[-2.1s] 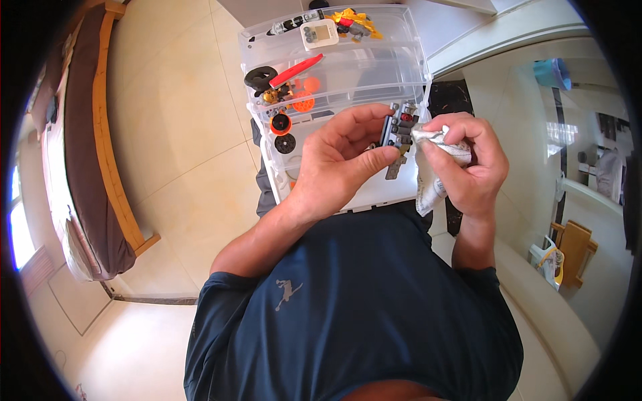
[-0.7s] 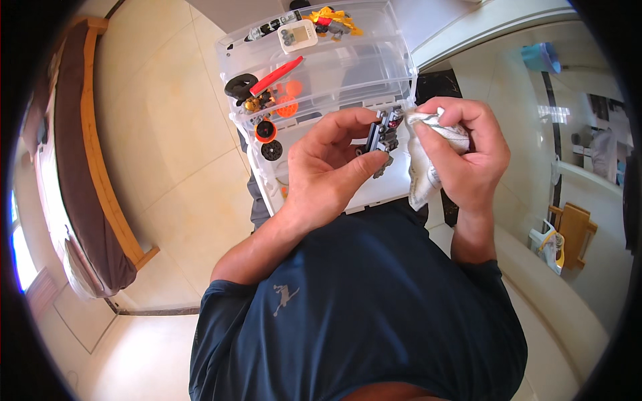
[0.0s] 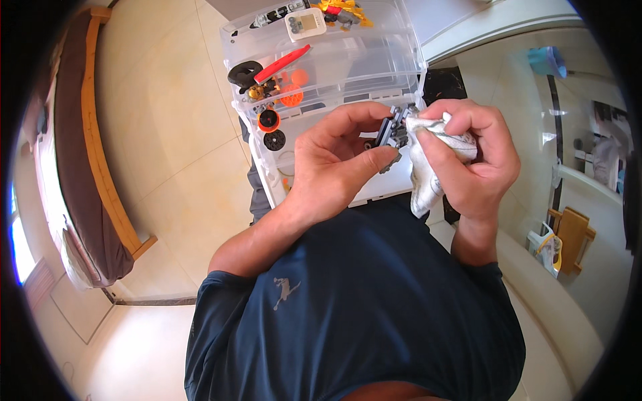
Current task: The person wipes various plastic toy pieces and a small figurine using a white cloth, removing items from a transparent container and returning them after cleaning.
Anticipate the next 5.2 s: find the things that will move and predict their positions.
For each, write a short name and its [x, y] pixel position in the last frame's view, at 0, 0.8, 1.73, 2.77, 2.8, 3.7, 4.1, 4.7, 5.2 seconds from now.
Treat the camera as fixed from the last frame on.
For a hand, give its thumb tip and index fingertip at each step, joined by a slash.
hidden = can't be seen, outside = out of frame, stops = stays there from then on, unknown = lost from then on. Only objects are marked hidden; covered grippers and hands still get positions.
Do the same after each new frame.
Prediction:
gray building-block toy car: [395, 132] [376, 183] [406, 46] [403, 57] [403, 57] [380, 49] stops
toy ship with red hull: [283, 62] [283, 62] [283, 62] [283, 62] [283, 62] [283, 62] [285, 61] [377, 117] [399, 114]
white printed cloth: [433, 155] [451, 140] [433, 147] [428, 151] [428, 151] [431, 146] [429, 145] [435, 148] [422, 143]
left hand: [389, 147]/[386, 105] [360, 191]/[382, 156] [391, 58]/[400, 32] [385, 56]/[390, 40] [384, 56]/[390, 40] [288, 76]/[279, 56] [286, 76]/[275, 65] [355, 124]/[357, 107] [386, 127]/[394, 107]
right hand: [430, 127]/[451, 119] [453, 113]/[470, 106] [433, 121]/[450, 115] [428, 124]/[441, 117] [428, 124]/[441, 116] [433, 119]/[447, 113] [433, 119]/[447, 114] [440, 122]/[459, 116] [421, 130]/[448, 108]

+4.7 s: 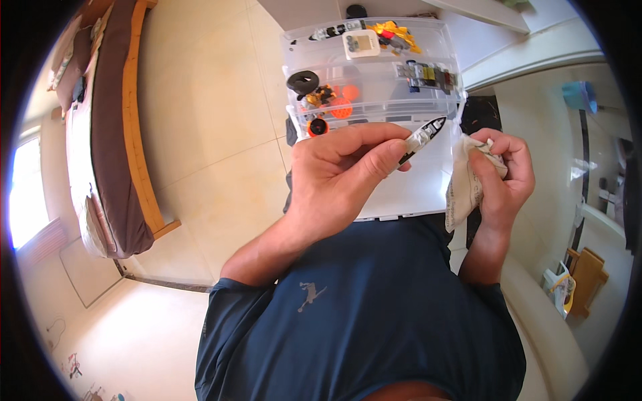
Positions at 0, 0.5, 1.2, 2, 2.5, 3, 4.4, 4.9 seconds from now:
toy ship with red hull: [419, 139] [437, 139] [436, 135] [434, 132] [428, 118] [432, 119] [424, 119] [425, 121]
white printed cloth: [465, 174] [454, 168] [457, 161] [458, 162] [457, 166] [457, 164] [454, 155] [455, 151]
left hand: [397, 143]/[400, 128] [424, 149]/[433, 132] [424, 145]/[433, 135] [419, 141]/[430, 130] [422, 129]/[426, 125] [423, 126]/[429, 130] [421, 133]/[433, 129] [423, 134]/[437, 132]
right hand: [473, 150]/[490, 146] [455, 155]/[481, 138] [455, 146]/[469, 131] [448, 146]/[460, 135] [446, 150]/[459, 142] [451, 143]/[464, 131] [442, 134]/[451, 124] [445, 134]/[454, 124]

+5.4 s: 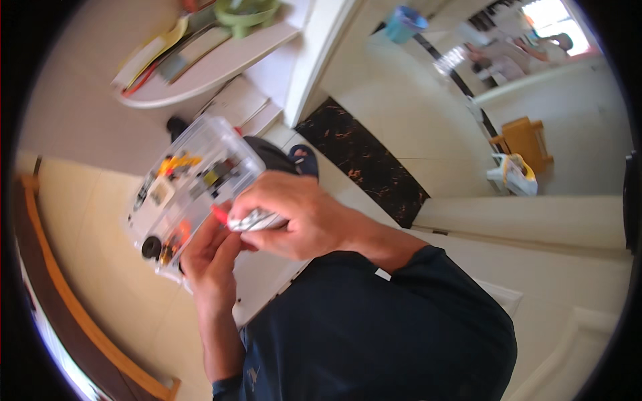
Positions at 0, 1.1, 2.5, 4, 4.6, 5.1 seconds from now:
toy ship with red hull: [222, 216] [245, 219] [233, 234] [232, 235] [234, 230] [239, 230]
white printed cloth: [255, 221] [254, 228] [283, 239] [279, 241] [265, 247] [260, 236]
left hand: [233, 230]/[228, 200] [248, 235]/[237, 203] [230, 235]/[233, 215] [233, 235]/[237, 214] [233, 238]/[234, 210] [243, 237]/[237, 211]
right hand: [250, 226]/[243, 211] [257, 223]/[234, 220] outside outside/[382, 394] [261, 248]/[239, 226] [277, 225]/[238, 228]

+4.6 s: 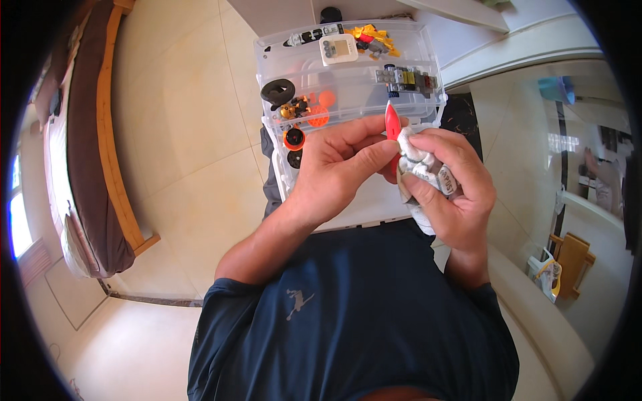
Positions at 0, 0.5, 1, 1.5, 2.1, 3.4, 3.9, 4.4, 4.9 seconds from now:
white printed cloth: [423, 171] [415, 159] [419, 165] [422, 162] [414, 151] [424, 149] [421, 155] [423, 154] [417, 146]
left hand: [392, 141]/[403, 119] [393, 148]/[398, 122] [392, 160]/[400, 117] [385, 145]/[395, 119] [381, 133]/[394, 126] [392, 132]/[403, 120] [392, 140]/[400, 127] [381, 131]/[393, 119] [382, 129]/[394, 121]
right hand: [413, 170]/[420, 136] [430, 162]/[410, 136] [430, 162]/[412, 142] [421, 167]/[404, 148] [418, 159]/[402, 139] [430, 152]/[413, 129] [428, 158]/[413, 137] [429, 160]/[412, 137] [424, 153]/[409, 131]

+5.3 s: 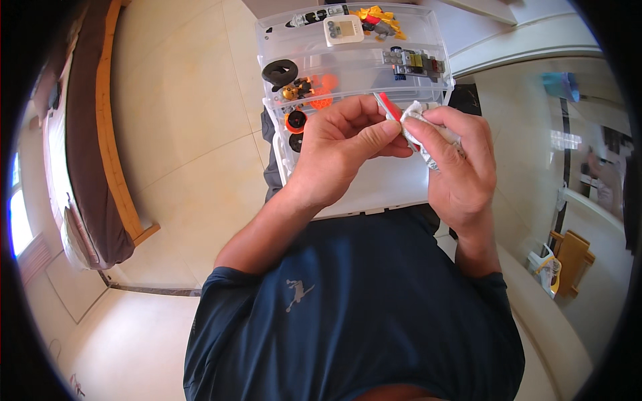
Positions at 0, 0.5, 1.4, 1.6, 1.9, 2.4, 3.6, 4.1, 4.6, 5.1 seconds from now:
toy ship with red hull: [397, 119] [388, 113] [400, 137] [399, 138] [395, 134] [398, 133] [383, 125] [389, 128] [393, 134] [392, 133]
white printed cloth: [424, 132] [418, 130] [416, 121] [418, 128] [412, 126] [418, 116] [415, 146] [413, 135] [422, 128] [421, 135]
left hand: [390, 120]/[401, 111] [381, 115]/[389, 108] [398, 141]/[398, 128] [398, 142]/[397, 127] [395, 139]/[394, 125] [394, 145]/[397, 126] [378, 120]/[393, 110] [383, 121]/[394, 98] stops
right hand: [428, 139]/[415, 118] [421, 139]/[409, 117] [423, 131]/[409, 109] [424, 133]/[410, 110] [421, 134]/[408, 111] [424, 123]/[410, 101] [426, 143]/[407, 119] [426, 138]/[406, 118] [431, 131]/[415, 109] [428, 136]/[414, 108]

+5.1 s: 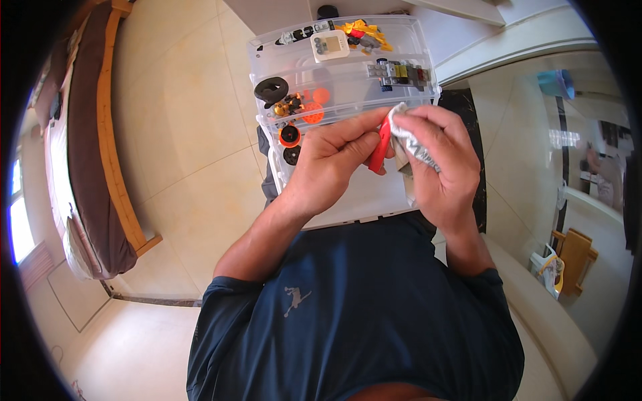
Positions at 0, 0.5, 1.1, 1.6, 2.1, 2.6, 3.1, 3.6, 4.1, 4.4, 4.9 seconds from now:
toy ship with red hull: [382, 143] [379, 141] [382, 139] [381, 138] [379, 137] [379, 137] [383, 138] [376, 133] [387, 137] [395, 136] [392, 132]
white printed cloth: [410, 143] [404, 152] [405, 143] [403, 145] [402, 145] [406, 150] [409, 160] [419, 168] [424, 155] [438, 147] [415, 143]
left hand: [374, 132]/[387, 109] [374, 132]/[384, 108] [373, 128]/[385, 107] [373, 127]/[382, 110] [371, 125]/[382, 111] [372, 124]/[382, 111] [373, 126]/[383, 113] [363, 134]/[363, 115] [379, 142]/[384, 122] [388, 144]/[396, 124] [387, 144]/[396, 120]
right hand: [417, 144]/[401, 117] [409, 149]/[396, 125] [416, 149]/[395, 128] [411, 152]/[395, 135] [411, 154]/[394, 138] [412, 161]/[395, 144] [417, 162]/[403, 143] [412, 158]/[419, 135] [418, 134]/[427, 115] [439, 122]/[449, 103] [416, 149]/[403, 132]

